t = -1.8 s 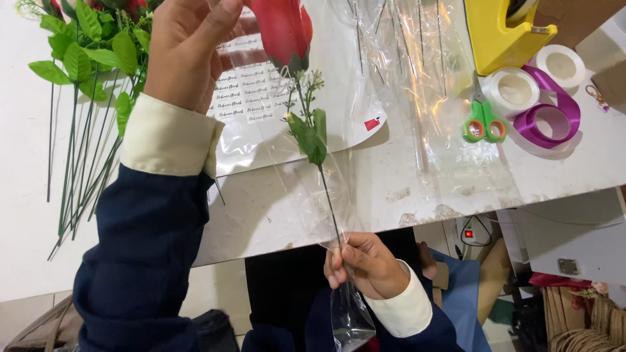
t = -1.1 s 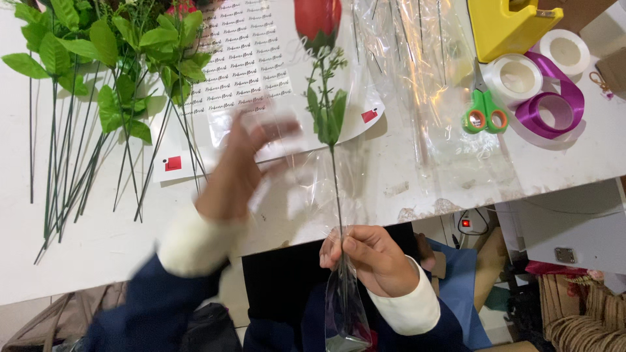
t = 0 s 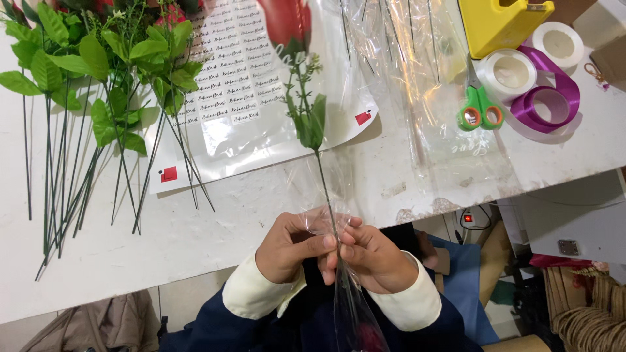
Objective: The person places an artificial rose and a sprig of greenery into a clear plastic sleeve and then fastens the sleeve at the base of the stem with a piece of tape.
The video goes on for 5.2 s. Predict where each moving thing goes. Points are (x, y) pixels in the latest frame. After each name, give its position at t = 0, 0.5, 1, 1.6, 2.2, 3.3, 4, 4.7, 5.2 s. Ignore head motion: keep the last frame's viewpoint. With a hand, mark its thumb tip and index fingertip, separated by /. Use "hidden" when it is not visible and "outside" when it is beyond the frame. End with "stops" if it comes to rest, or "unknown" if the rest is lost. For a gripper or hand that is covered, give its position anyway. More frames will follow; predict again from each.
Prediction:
artificial red rose with greenery in clear plastic sleeve: (317, 153) (311, 161) (307, 165) (307, 168) (294, 174) (295, 190) (336, 139) (339, 150) (340, 148)
left hand: (336, 237)/(349, 237) (274, 165)/(324, 161) (220, 110)/(300, 116) (301, 181)/(307, 170) (217, 136)/(287, 102) (73, 41)/outside (339, 229)/(351, 225) (343, 238)/(348, 246) (333, 250)/(355, 249)
right hand: (342, 248)/(331, 267) (346, 256)/(340, 275) (340, 259)/(337, 279) (338, 259)/(336, 279) (325, 260)/(320, 279) (323, 268)/(320, 283) (354, 234)/(345, 233) (344, 252)/(341, 253) (340, 262)/(332, 258)

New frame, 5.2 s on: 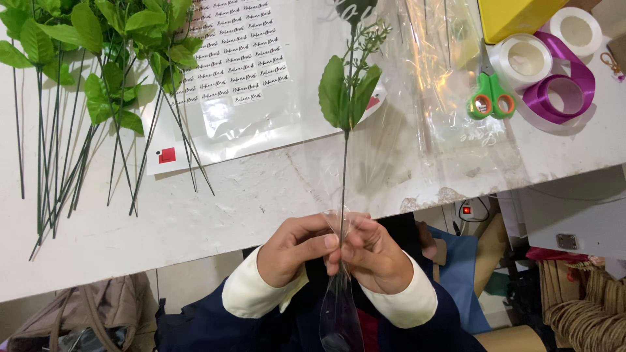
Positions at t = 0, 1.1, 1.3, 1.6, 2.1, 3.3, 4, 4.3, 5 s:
artificial red rose with greenery in clear plastic sleeve: (346, 135) (334, 131) (341, 142) (335, 132) (349, 132) (346, 135) (348, 143) (334, 142) (284, 88)
left hand: (337, 240)/(358, 240) (340, 229)/(337, 232) (344, 235)/(340, 230) (345, 230)/(344, 226) (336, 228)/(336, 224) (338, 229)/(329, 225) (332, 232)/(323, 230) (323, 230)/(314, 229) (291, 178)/(281, 183)
right hand: (342, 251)/(334, 248) (352, 238)/(339, 251) (348, 244)/(344, 249) (347, 240)/(338, 254) (346, 238)/(334, 249) (338, 239)/(320, 249) (345, 218)/(349, 222) (342, 213)/(350, 218) outside

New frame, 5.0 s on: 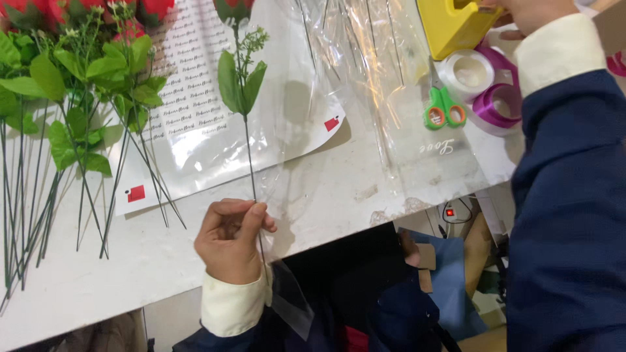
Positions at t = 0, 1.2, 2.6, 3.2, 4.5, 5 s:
artificial red rose with greenery in clear plastic sleeve: (246, 119) (242, 117) (270, 142) (296, 144) (310, 141) (314, 135)
piece of clear tape: hidden hidden (273, 240) (288, 237) (302, 245) (303, 246)
left hand: (261, 204)/(252, 210) (262, 202)/(253, 209) (288, 241)/(277, 239) (297, 252)/(260, 242) (304, 250)/(295, 241) (302, 252)/(293, 241)
right hand: (485, 2)/(485, 3) (472, 48)/(474, 50) (289, 266)/(260, 213) (297, 254)/(289, 216) (309, 256)/(316, 239) (309, 257)/(316, 234)

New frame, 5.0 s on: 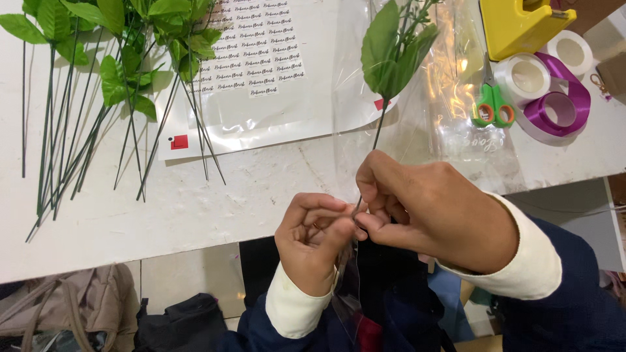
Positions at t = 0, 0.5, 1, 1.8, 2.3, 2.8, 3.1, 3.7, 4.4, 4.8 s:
artificial red rose with greenery in clear plastic sleeve: (385, 104) (368, 104) (380, 107) (344, 114) (368, 118) (390, 137) (395, 144) (392, 155) (403, 143) (361, 128)
left hand: (351, 220)/(340, 210) (349, 211)/(345, 190) (357, 210)/(338, 181) (344, 208)/(328, 187) (347, 217)/(287, 149) (349, 229)/(321, 153) (347, 237)/(330, 161) (350, 244)/(342, 192) (357, 227)/(348, 224) (339, 220)/(335, 219)
right hand: (358, 226)/(372, 202) (361, 222)/(373, 215) (373, 224)/(389, 215) (359, 207)/(384, 191) (356, 211)/(360, 196) (344, 233)/(340, 220) (346, 233)/(344, 224) (360, 232)/(383, 216) (362, 224)/(363, 219) (346, 244)/(342, 242)

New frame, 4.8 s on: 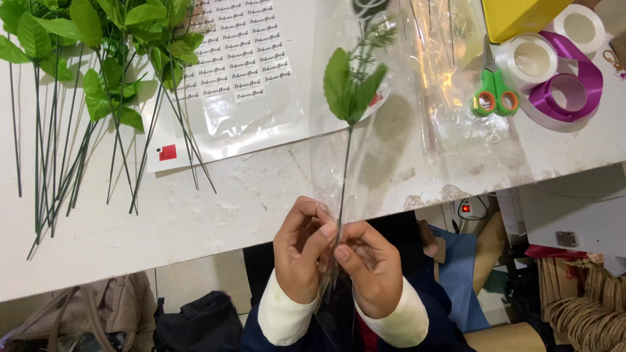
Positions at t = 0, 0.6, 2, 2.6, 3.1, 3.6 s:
artificial red rose with greenery in clear plastic sleeve: (351, 128) (317, 134) (334, 119) (269, 108) (309, 97) (302, 94)
left hand: (331, 226)/(327, 224) (327, 224)/(327, 233) (338, 217)/(340, 237) (300, 204)/(311, 220) (322, 188)/(335, 204) (321, 186)/(335, 196)
right hand: (340, 249)/(338, 246) (340, 235)/(343, 240) (345, 238)/(351, 241) (474, 197)/(438, 152) outside (598, 2)/(588, 14)

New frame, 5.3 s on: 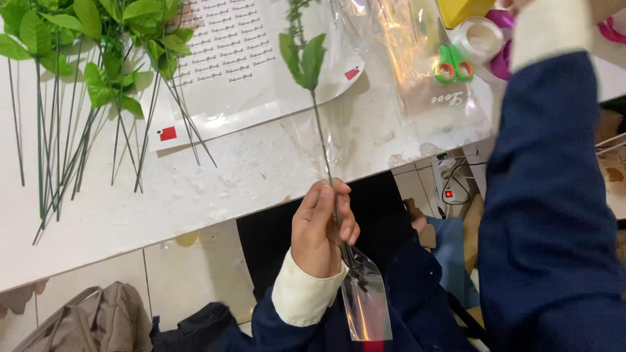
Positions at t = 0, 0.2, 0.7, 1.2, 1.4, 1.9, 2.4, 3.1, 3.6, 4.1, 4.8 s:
artificial red rose with greenery in clear plastic sleeve: (313, 93) (323, 93) (345, 81) (341, 81) (344, 83) (347, 90) (343, 82) (351, 69) (342, 72) (335, 70) (340, 100)
piece of clear tape: hidden hidden (355, 185) (354, 183) (355, 182) (353, 184) (358, 178) (335, 174) (341, 171) (346, 168) (342, 181)
left hand: (323, 190)/(344, 190) (333, 201)/(356, 186) (341, 197)/(340, 189) (337, 196)/(337, 189) (337, 199)/(337, 190) (335, 187)/(341, 187) (346, 188)/(348, 180) (341, 176)/(345, 176) (345, 177)/(339, 175) (331, 185)/(332, 179) (334, 192)/(337, 191)
right hand: (571, 3)/(566, 18) (491, 76)/(472, 98) (368, 188)/(380, 198) (367, 179)/(385, 188) (366, 181)/(382, 191) (360, 187)/(383, 187) (367, 178)/(385, 186) (337, 174)/(359, 183) (338, 167)/(347, 182) (352, 166)/(369, 176) (346, 185)/(362, 175)

